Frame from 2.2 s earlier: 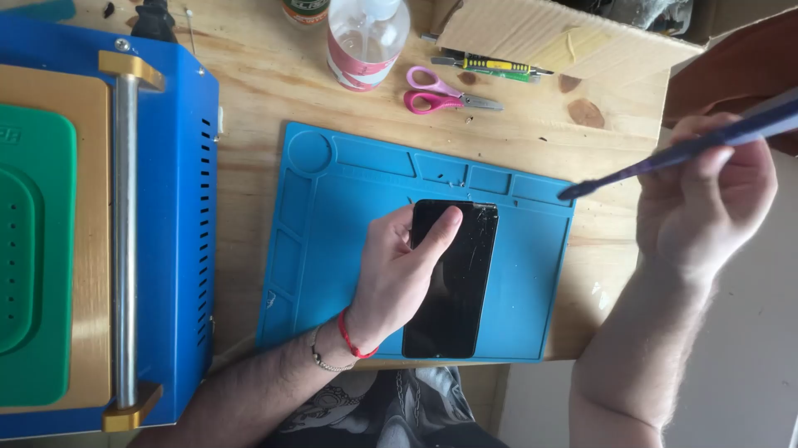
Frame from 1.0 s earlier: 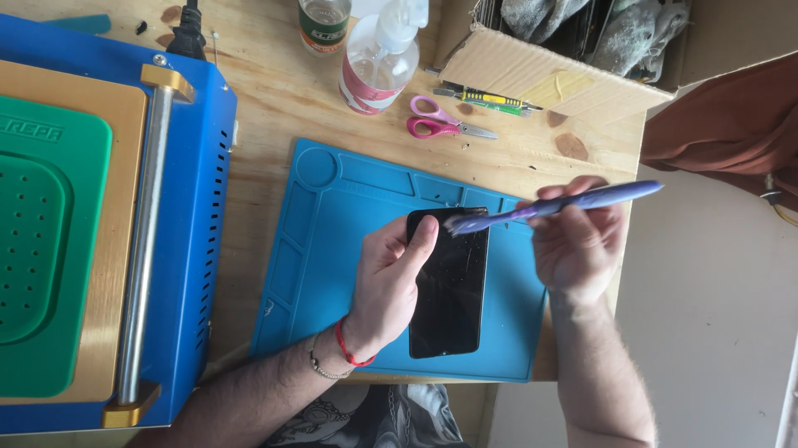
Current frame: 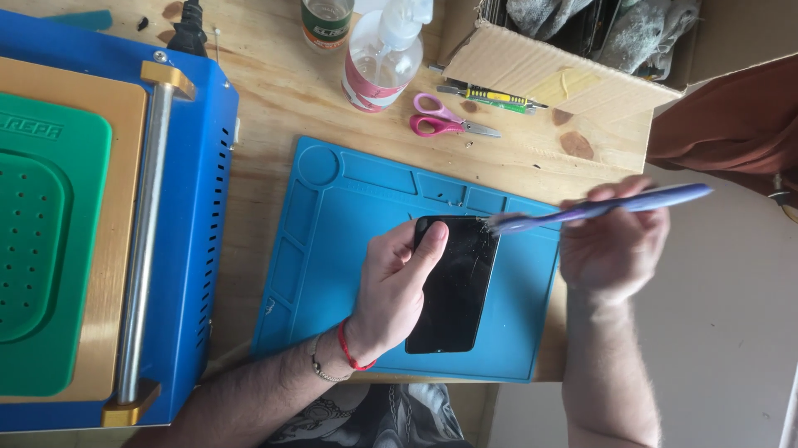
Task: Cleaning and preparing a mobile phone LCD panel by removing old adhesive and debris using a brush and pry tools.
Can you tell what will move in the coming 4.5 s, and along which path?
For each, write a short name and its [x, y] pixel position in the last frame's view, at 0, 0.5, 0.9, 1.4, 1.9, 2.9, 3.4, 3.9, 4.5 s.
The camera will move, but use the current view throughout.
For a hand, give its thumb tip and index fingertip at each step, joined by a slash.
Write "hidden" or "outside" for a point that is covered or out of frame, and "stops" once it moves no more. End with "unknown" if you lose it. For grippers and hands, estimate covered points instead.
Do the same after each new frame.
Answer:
cracked phone LCD panel: [450, 284] [447, 289] [447, 281] [442, 273] [444, 264] [450, 286] stops
purple toothbrush: [596, 209] [559, 212] [648, 173] [594, 196] [568, 229] [581, 235] [554, 262] [571, 262] [570, 260]
left hand: [440, 228]/[414, 268] [446, 229]/[411, 268] [438, 222]/[409, 260] [438, 220]/[454, 243] [447, 231]/[469, 222] [449, 233]/[438, 272] [446, 251]/[463, 232] [453, 258]/[469, 241] [451, 255]/[470, 239]
right hand: [614, 204]/[619, 196] [567, 211]/[567, 197] [675, 190]/[671, 188] [584, 221]/[635, 226] [558, 236]/[557, 222] [574, 245]/[567, 220] [484, 256]/[490, 244] [489, 249]/[499, 243] [495, 248]/[500, 239]

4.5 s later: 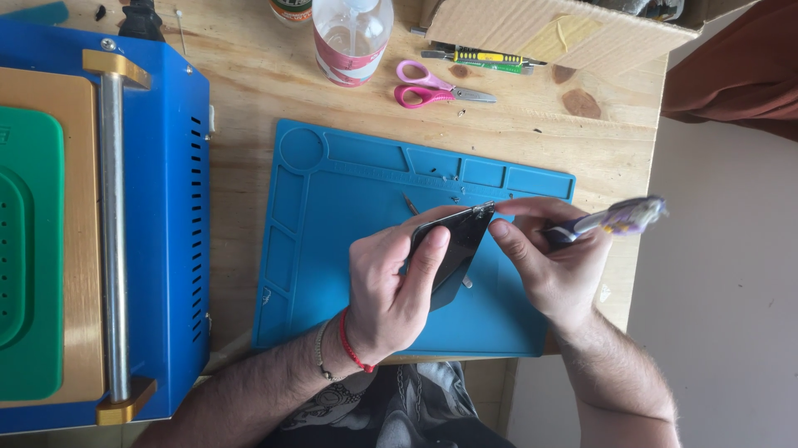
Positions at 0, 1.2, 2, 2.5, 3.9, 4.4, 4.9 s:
cracked phone LCD panel: [448, 260] [442, 276] [436, 269] [447, 267] [459, 297] [465, 293] [460, 289]
purple toothbrush: [574, 230] [509, 196] [556, 210] [546, 226] [582, 219] [576, 225] [566, 226]
left hand: [440, 234]/[462, 214] [427, 219]/[455, 215] [422, 217]/[451, 221] [434, 225]/[465, 211] [452, 235]/[427, 279] [462, 247]/[487, 246] [464, 248]/[484, 240]
right hand: [493, 222]/[498, 212] [474, 213]/[504, 225] [542, 219]/[536, 195] [529, 233]/[529, 207] [521, 245]/[519, 244] [520, 251]/[525, 248] [515, 244]/[524, 249]

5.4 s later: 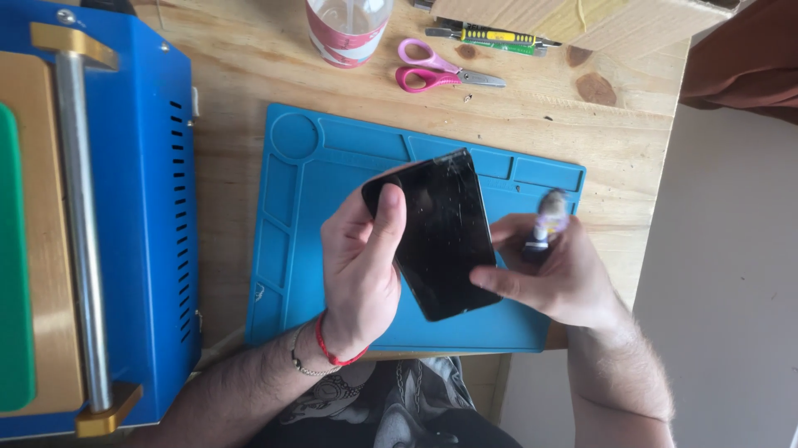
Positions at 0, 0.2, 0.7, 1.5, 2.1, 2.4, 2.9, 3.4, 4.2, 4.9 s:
cracked phone LCD panel: [439, 234] [457, 203] [505, 256] [443, 199] [429, 197] [362, 170] [368, 175] [403, 189] [450, 220] [453, 224]
purple toothbrush: [540, 239] [577, 199] [632, 317] [619, 247] [557, 268] [564, 164] [527, 176] [542, 202] [580, 216] [598, 152]
left hand: [394, 194]/[428, 178] [370, 194]/[414, 122] [417, 160]/[491, 213] [471, 210]/[447, 151] [454, 202]/[426, 161] [381, 174]/[312, 117] [387, 174]/[331, 122] [433, 192]/[405, 133] [469, 226]/[465, 165] [474, 233]/[467, 163]
right hand: [480, 277]/[492, 243] [502, 225]/[515, 219] [573, 257]/[579, 266] [549, 264]/[559, 228] [545, 216]/[510, 227] [496, 161]/[507, 168] [482, 170]/[490, 159] [538, 206]/[515, 207] [560, 245]/[562, 215] [570, 173]/[572, 164]

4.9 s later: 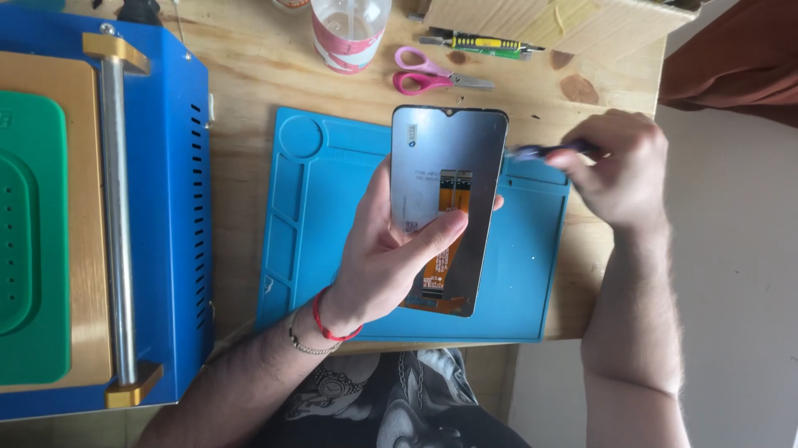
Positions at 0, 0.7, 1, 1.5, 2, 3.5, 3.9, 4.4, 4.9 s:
cracked phone LCD panel: [443, 212] [452, 232] [463, 241] [469, 250] [481, 266] [500, 270] [466, 263] [379, 316] [417, 293]
purple toothbrush: [576, 149] [551, 198] [553, 213] [557, 223] [634, 178] [590, 191] [654, 163] [594, 233] [524, 209]
left hand: [461, 218]/[454, 157] [472, 221]/[456, 185] [487, 234]/[470, 197] [494, 247]/[482, 206] [500, 269]/[475, 240] [507, 287]/[489, 253] [491, 262]/[468, 228] [400, 306]/[391, 265] [452, 310]/[416, 228]
right hand: [551, 169]/[555, 163] [524, 227]/[539, 200] [527, 253]/[543, 218] [526, 269]/[547, 225] [616, 196]/[605, 187] [551, 221]/[579, 199] [642, 170]/[622, 178] [564, 222]/[582, 247] [521, 232]/[495, 199]

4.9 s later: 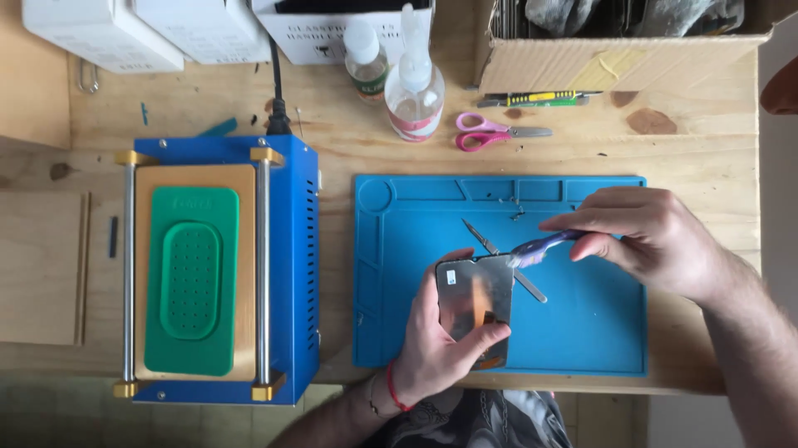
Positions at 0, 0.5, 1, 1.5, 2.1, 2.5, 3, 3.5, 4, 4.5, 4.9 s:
cracked phone LCD panel: [475, 314] [483, 328] [483, 339] [475, 335] [471, 347] [475, 352] [461, 357] [461, 340] [466, 342] [456, 331] [425, 339]
purple toothbrush: [577, 234] [558, 217] [559, 186] [562, 217] [571, 270] [556, 301] [562, 216] [533, 232] [564, 218] [540, 242] [629, 212]
left hand: [507, 329]/[472, 256] [497, 305]/[503, 292] [498, 314]/[500, 297] [487, 316]/[490, 301] [484, 335]/[482, 325] [490, 344]/[489, 335] [477, 339]/[480, 322] [476, 319]/[478, 300] [480, 330]/[475, 319] [466, 323]/[463, 315] [432, 319]/[428, 300]
right hand: [576, 256]/[548, 227] [534, 270]/[538, 253] [516, 251]/[537, 230] [531, 271]/[548, 257] [526, 297]/[522, 284] [534, 326]/[521, 319] [520, 235]/[549, 235] [536, 251]/[507, 259] [498, 259]/[535, 249] [497, 282]/[529, 277] [538, 238]/[580, 245]

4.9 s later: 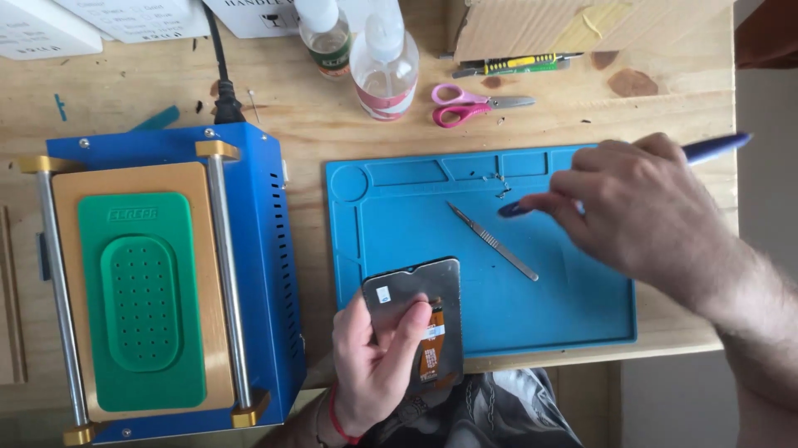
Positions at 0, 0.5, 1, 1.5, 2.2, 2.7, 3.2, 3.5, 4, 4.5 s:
cracked phone LCD panel: [418, 333] [494, 277] [469, 286] [432, 257] [419, 257] [425, 252] [440, 269] [445, 281] [458, 308] [479, 327]
purple toothbrush: [621, 174] [621, 218] [700, 195] [579, 200] [548, 258] [539, 289] [550, 213] [582, 165] [621, 132] [602, 134]
left hand: [423, 312]/[417, 290] [351, 353]/[428, 276] [484, 307]/[488, 289] [452, 260]/[437, 216] [439, 263]/[420, 220] [448, 259]/[422, 222] [469, 285]/[428, 227] [462, 270]/[440, 229] [475, 301]/[461, 257] [493, 330]/[473, 303]
right hand: [526, 210]/[570, 213] [561, 279]/[570, 286] [726, 250]/[611, 179] [512, 255]/[550, 231] [501, 288]/[491, 263] [489, 311]/[489, 305] [561, 272]/[526, 225] [529, 225]/[553, 198] [535, 193]/[572, 171] [545, 207]/[575, 176]

